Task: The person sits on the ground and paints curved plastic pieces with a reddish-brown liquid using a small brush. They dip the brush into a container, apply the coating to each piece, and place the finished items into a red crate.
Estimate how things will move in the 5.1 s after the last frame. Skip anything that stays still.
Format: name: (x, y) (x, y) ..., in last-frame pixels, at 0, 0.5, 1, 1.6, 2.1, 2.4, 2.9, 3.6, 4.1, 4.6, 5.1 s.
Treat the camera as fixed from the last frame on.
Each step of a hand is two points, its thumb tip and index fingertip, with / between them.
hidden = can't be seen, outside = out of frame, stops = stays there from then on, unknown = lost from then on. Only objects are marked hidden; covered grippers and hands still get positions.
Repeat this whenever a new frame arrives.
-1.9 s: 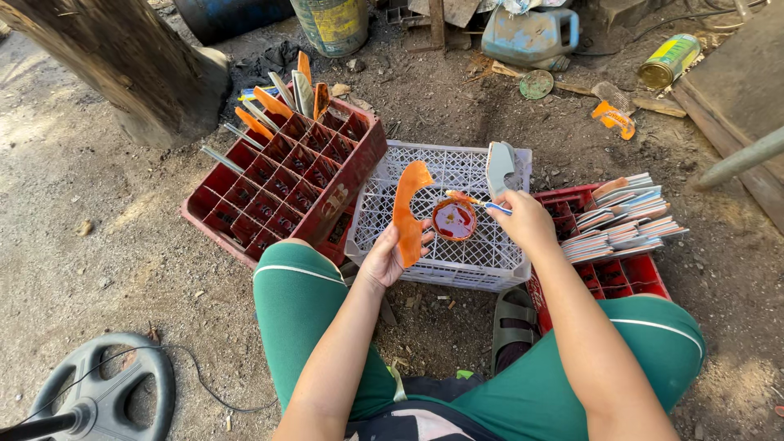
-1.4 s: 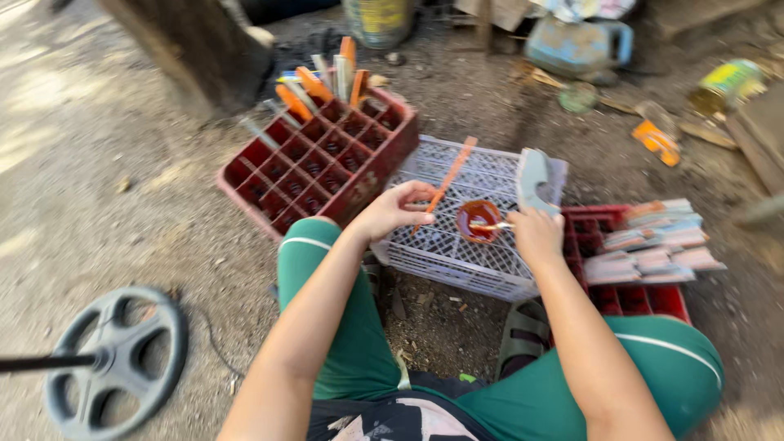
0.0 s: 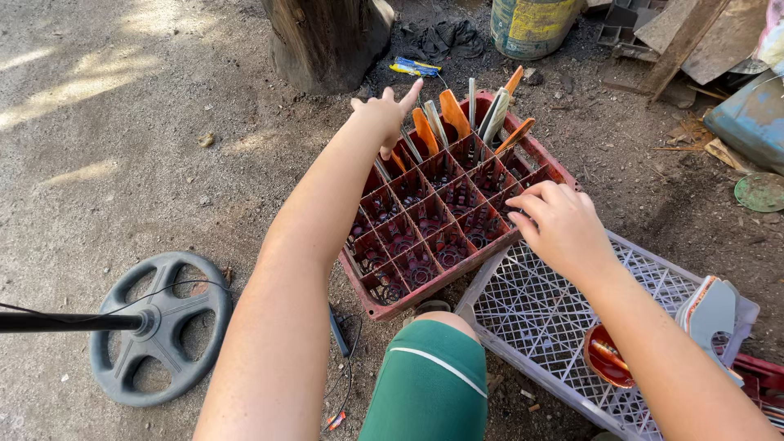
orange-coated curved piece: (396, 159) (411, 143) stops
pale grey curved piece: hidden hidden hidden hidden hidden hidden hidden (722, 307) (570, 286) (534, 255) (610, 306)
grey curved piece: hidden hidden hidden hidden hidden hidden hidden hidden hidden (560, 278) (642, 316)
rusty brown curved piece: hidden hidden hidden hidden hidden hidden hidden hidden (605, 297) (545, 330) (577, 306)
stack of grey curved pieces: (707, 318) (707, 318) (707, 318) (707, 318) (707, 318) (707, 318) (708, 308) (699, 321) (725, 323) stops
left hand: (383, 158)/(419, 78) (405, 123)/(402, 91) (408, 126)/(396, 122) (409, 126)/(390, 102) (446, 91)/(437, 46) (650, 242)/(660, 195) (636, 339)/(631, 306) (631, 334)/(626, 302) (546, 273)/(546, 289) (527, 269)/(528, 273) (592, 312)/(611, 312)
right hand: (513, 220)/(514, 207) (499, 209)/(501, 198) (505, 215)/(507, 207) (519, 223)/(522, 216) (622, 235)/(627, 222) outside (687, 328)/(708, 331) (700, 336)/(727, 329) (600, 291)/(571, 297) (541, 298)/(557, 298) (641, 349)/(640, 324)

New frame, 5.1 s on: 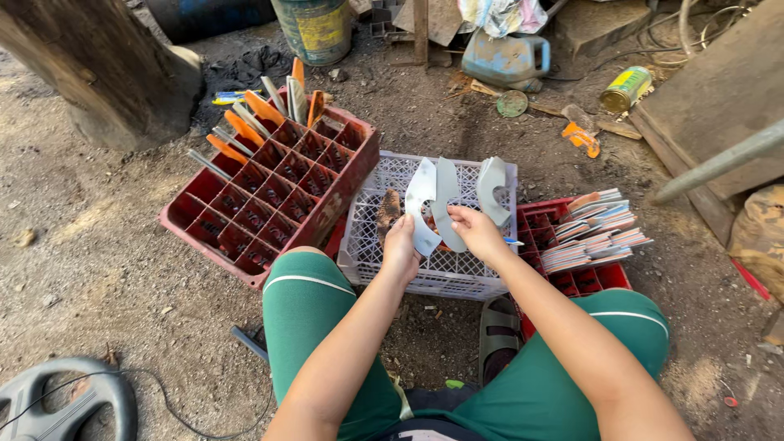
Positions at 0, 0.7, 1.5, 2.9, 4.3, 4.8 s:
blue and white toothbrush: (510, 241) (510, 241) (510, 241) (468, 234) stops
pale grey curved piece: (418, 205) (464, 209) (489, 228) (419, 215) (427, 218) (430, 217)
grey curved piece: (443, 203) (472, 205) hidden hidden hidden hidden
left hand: (408, 213)/(422, 209) (444, 226)/(448, 210) (468, 267)/(466, 231) (411, 257)/(401, 243) (416, 260)/(406, 247) (419, 261)/(409, 246)
right hand: (452, 225)/(446, 210) (506, 192)/(481, 192) (507, 187)/(494, 199) (485, 236)/(486, 235) (478, 238)/(485, 234) (485, 240)/(485, 240)

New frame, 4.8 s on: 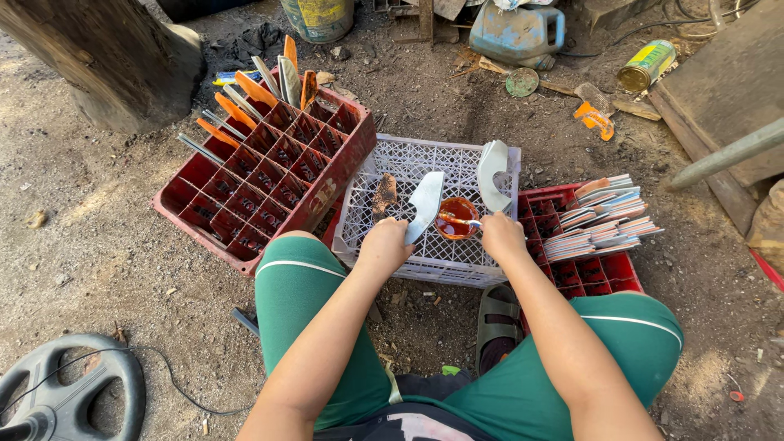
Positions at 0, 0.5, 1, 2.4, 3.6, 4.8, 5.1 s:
blue and white toothbrush: (468, 222) (487, 211) (474, 223) (473, 222) (509, 192) (510, 184) (486, 215)
pale grey curved piece: (424, 205) (426, 204) (426, 191) (434, 190) (419, 191) stops
left hand: (412, 249)/(402, 234) (416, 247)/(406, 233) (426, 230)/(413, 213) (439, 226)/(432, 214) (414, 232)/(401, 219) (408, 230)/(409, 202) (409, 231)/(410, 203)
right hand: (483, 228)/(484, 228) (504, 221)/(506, 215) (480, 237)/(487, 236) (475, 234)/(477, 237) (516, 217)/(519, 203) (517, 209)/(522, 195) (498, 230)/(497, 221)

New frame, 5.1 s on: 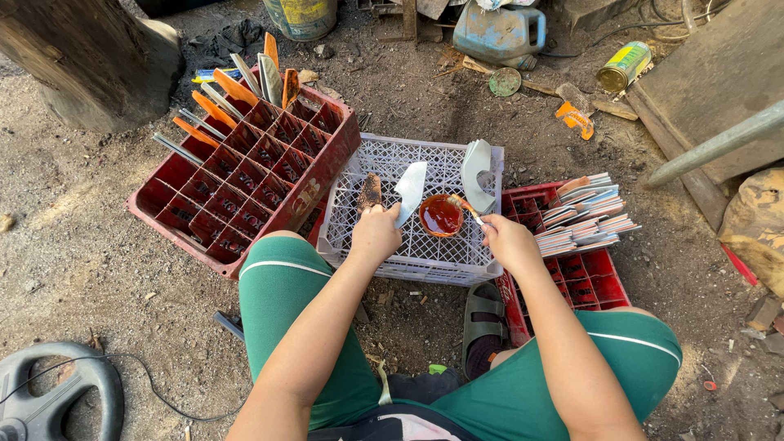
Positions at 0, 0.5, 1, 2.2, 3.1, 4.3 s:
blue and white toothbrush: (473, 213) (449, 221) (461, 203) (479, 192) (442, 229) (464, 206)
pale grey curved piece: (410, 191) (423, 195) (429, 198) (436, 200) (421, 198) (414, 185)
left hand: (397, 231)/(398, 202) (395, 232)/(407, 206) (398, 235)/(407, 210) (397, 237)/(412, 209) (389, 235)/(392, 209) (414, 226)/(407, 212)
right hand: (485, 228)/(484, 220) (465, 230)/(465, 218) (468, 224)/(467, 215) (487, 208)/(489, 200) (457, 238)/(452, 226) (479, 222)/(472, 215)

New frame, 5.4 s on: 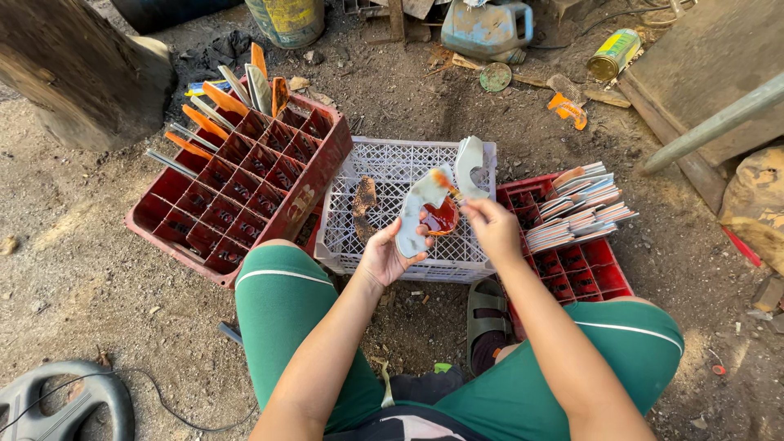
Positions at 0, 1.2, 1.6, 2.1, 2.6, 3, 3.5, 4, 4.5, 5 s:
blue and white toothbrush: (456, 194) (471, 182) (466, 188) (439, 212) (457, 196) (450, 203) (447, 204) (481, 186) (463, 188) (439, 216)
left hand: (395, 215)/(423, 214) (389, 212)/(417, 212) (385, 211)/(412, 210) (384, 208)/(410, 209) (389, 209)/(416, 213) (392, 211)/(418, 217) (390, 210)/(415, 212) (386, 210)/(413, 210) (387, 209)/(413, 210) (397, 239)/(394, 214)
right hand: (461, 214)/(462, 205) (480, 201)/(481, 194) (472, 209)/(475, 199) (454, 222)/(456, 211) (456, 217)/(457, 206) (455, 220)/(457, 210) (456, 218)/(458, 208) (484, 202)/(490, 193) (472, 205)/(477, 198) (452, 223)/(454, 214)

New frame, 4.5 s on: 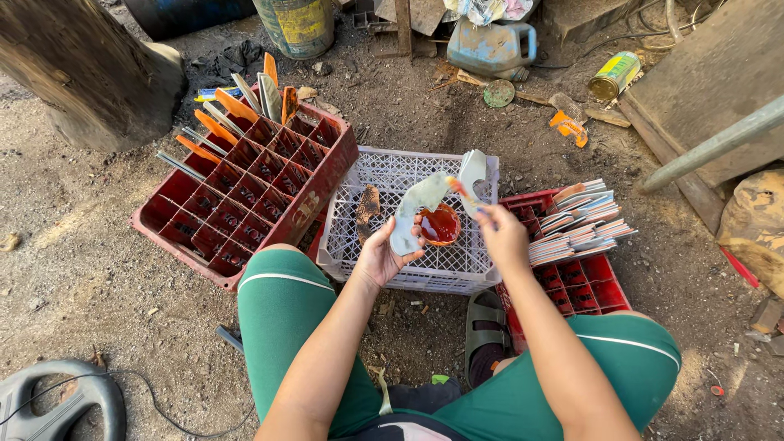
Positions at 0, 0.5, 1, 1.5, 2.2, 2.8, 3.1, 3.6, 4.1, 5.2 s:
blue and white toothbrush: (469, 200) (445, 227) (464, 213) (462, 207) (472, 226) (500, 198) (488, 199) (486, 193) (463, 224) (462, 228)
pale grey curved piece: (412, 207) (417, 206) (424, 218) (423, 215) (418, 211) (448, 225) (450, 233) (442, 222) (420, 207) (421, 213)
left hand: (394, 218)/(419, 219) (402, 248)/(400, 223) (398, 249)/(404, 227) (401, 252)/(403, 227) (433, 235)/(435, 215) (413, 252)/(440, 209) (416, 250)/(433, 221) (407, 245)/(414, 224) (390, 229)/(393, 221) (390, 234)/(392, 227)
right hand: (477, 216)/(482, 210) (457, 234)/(460, 225) (469, 225)/(475, 220) (470, 223)/(476, 217) (454, 229)/(451, 240) (479, 218)/(477, 219) (471, 220)/(471, 224) (485, 207)/(483, 221) (473, 237)/(475, 230) (476, 240)/(476, 232)

